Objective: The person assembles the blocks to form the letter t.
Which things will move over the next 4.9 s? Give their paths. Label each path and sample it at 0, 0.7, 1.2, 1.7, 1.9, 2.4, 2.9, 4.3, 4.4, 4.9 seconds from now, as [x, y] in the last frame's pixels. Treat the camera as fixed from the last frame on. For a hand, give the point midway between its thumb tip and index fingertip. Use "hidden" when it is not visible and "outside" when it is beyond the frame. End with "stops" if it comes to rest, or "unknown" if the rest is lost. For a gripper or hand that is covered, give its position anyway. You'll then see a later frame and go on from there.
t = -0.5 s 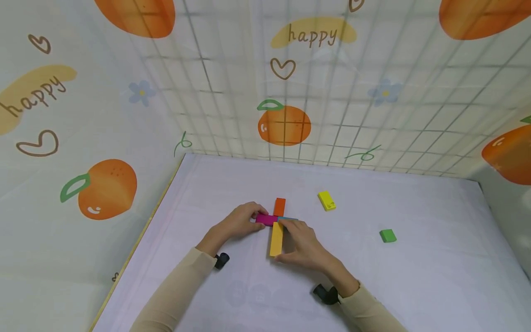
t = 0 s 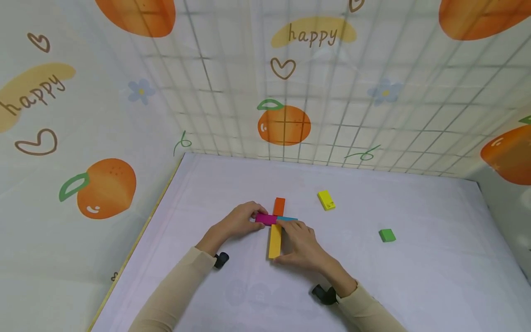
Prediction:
right hand: [273, 240] [271, 242] [271, 242] [271, 241] [271, 240] [273, 238] [284, 228] [339, 225] [343, 225] [362, 227]

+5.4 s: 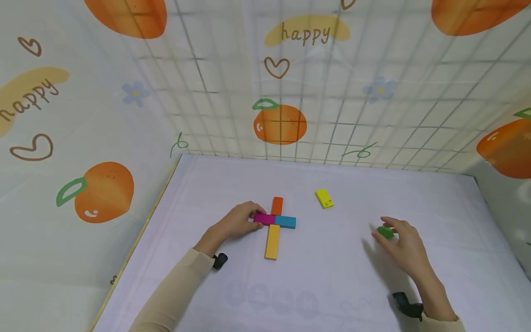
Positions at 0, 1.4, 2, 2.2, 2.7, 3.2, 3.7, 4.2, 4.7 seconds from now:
green square block: [385, 232] [386, 232] [383, 231] [380, 231] [367, 232] [351, 236] [336, 239] [319, 245] [306, 248]
right hand: [375, 226] [384, 232] [382, 232] [379, 233] [365, 234] [350, 237] [334, 241] [317, 248] [304, 251]

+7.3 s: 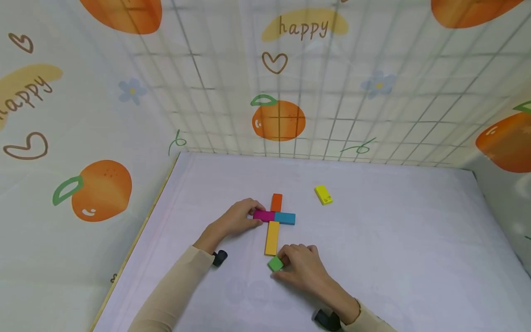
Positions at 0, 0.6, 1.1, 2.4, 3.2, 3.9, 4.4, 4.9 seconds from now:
right hand: [273, 267] [272, 267] [272, 267] [291, 244] [322, 208] [325, 195] stops

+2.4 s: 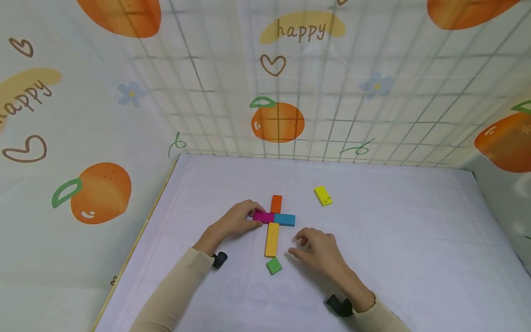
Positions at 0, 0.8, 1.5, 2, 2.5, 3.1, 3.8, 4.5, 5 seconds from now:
right hand: [291, 245] [321, 209] [324, 196] [323, 196] [323, 197] [323, 197] [324, 196] [322, 201] [320, 207]

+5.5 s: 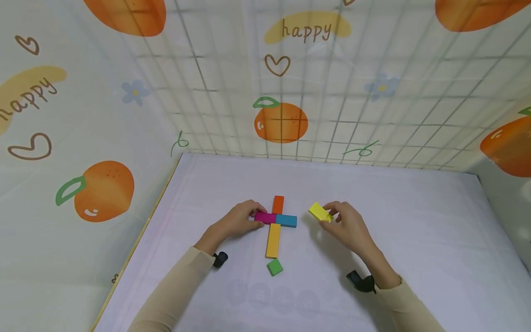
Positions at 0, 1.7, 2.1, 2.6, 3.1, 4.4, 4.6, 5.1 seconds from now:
short bright yellow block: [320, 213] [312, 235] [308, 242] [303, 252] [299, 264] [294, 277] stops
right hand: [320, 216] [312, 237] [308, 244] [303, 255] [298, 266] [294, 278] stops

